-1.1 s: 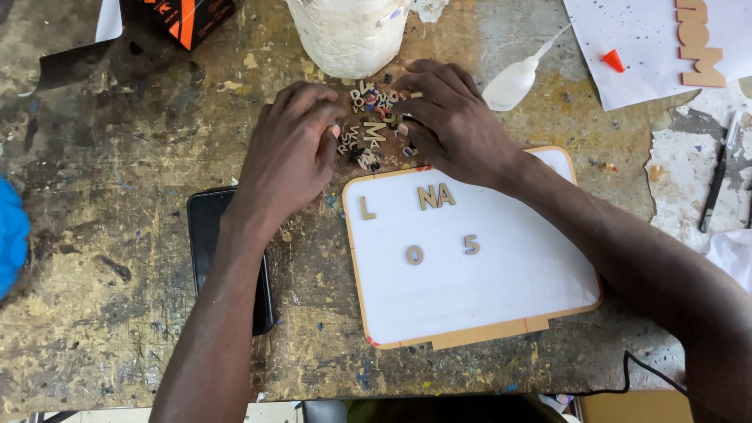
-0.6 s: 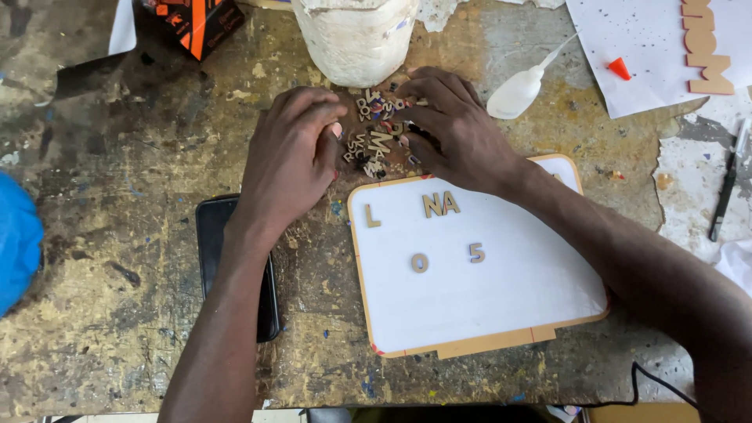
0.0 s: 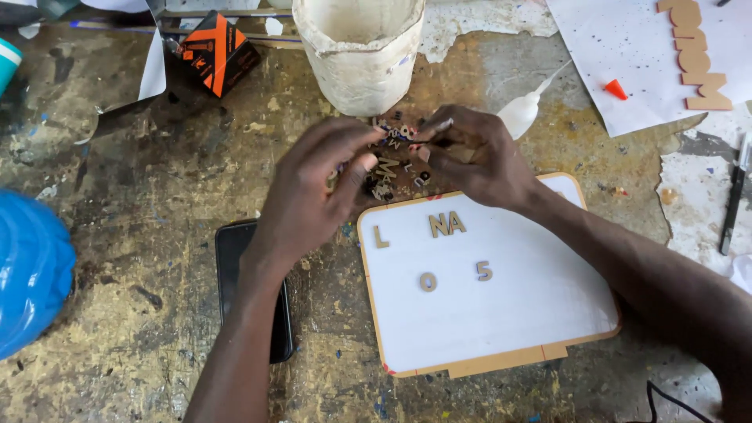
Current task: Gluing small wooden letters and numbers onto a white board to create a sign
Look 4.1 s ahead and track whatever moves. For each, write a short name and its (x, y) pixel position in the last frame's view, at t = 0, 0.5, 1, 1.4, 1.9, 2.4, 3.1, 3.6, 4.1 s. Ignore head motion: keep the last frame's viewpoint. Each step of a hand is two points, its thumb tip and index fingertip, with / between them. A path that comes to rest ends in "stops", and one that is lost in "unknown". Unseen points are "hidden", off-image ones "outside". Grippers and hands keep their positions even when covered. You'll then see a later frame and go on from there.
white glue bottle: (519, 113) (519, 113) (519, 113) (518, 115) (515, 117) (522, 126) (509, 151) stops
wooden letter O with red bit: (416, 148) (413, 162) (412, 165) (397, 159) (364, 170) (341, 159) (404, 223) stops
left hand: (367, 160)/(380, 137) (400, 180)/(417, 155) (408, 190)/(407, 162) (397, 185)/(389, 157) (365, 186)/(360, 154) (341, 177)/(337, 153) (403, 236)/(400, 219) (395, 240)/(396, 223) (396, 236)/(389, 221)
right hand: (420, 154)/(420, 143) (420, 157)/(409, 146) (414, 170)/(412, 147) (486, 132)/(486, 108) (510, 147)/(544, 82) (515, 145)/(524, 95) (506, 168)/(507, 140) stops

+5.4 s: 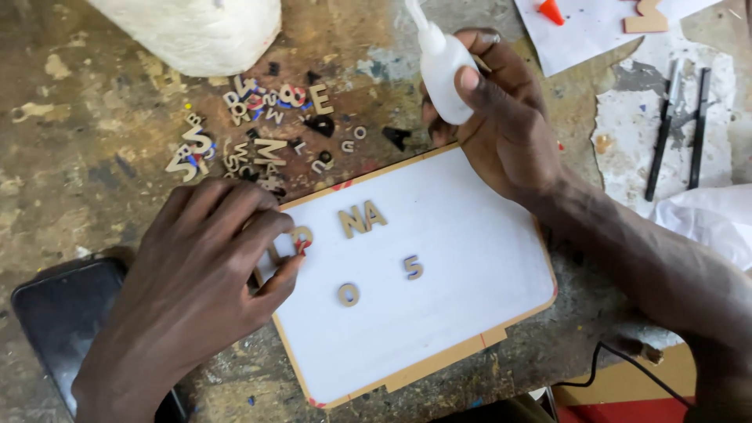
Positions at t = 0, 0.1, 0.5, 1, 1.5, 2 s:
white glue bottle: (448, 75) (464, 52) (478, 38) (421, 176) (410, 173) (411, 177)
wooden letter O with red bit: (301, 237) (301, 238) (301, 236) (264, 238) (206, 225) (195, 218)
left hand: (296, 255)/(286, 234) (296, 258)/(285, 232) (298, 254)/(286, 236) (258, 261)/(248, 230) (205, 252)/(189, 221) (193, 247)/(179, 221)
right hand: (466, 77)/(455, 51) (482, 52)/(470, 33) (484, 51)/(488, 27) (415, 199)/(412, 176) (405, 192)/(400, 171) (404, 195)/(406, 176)

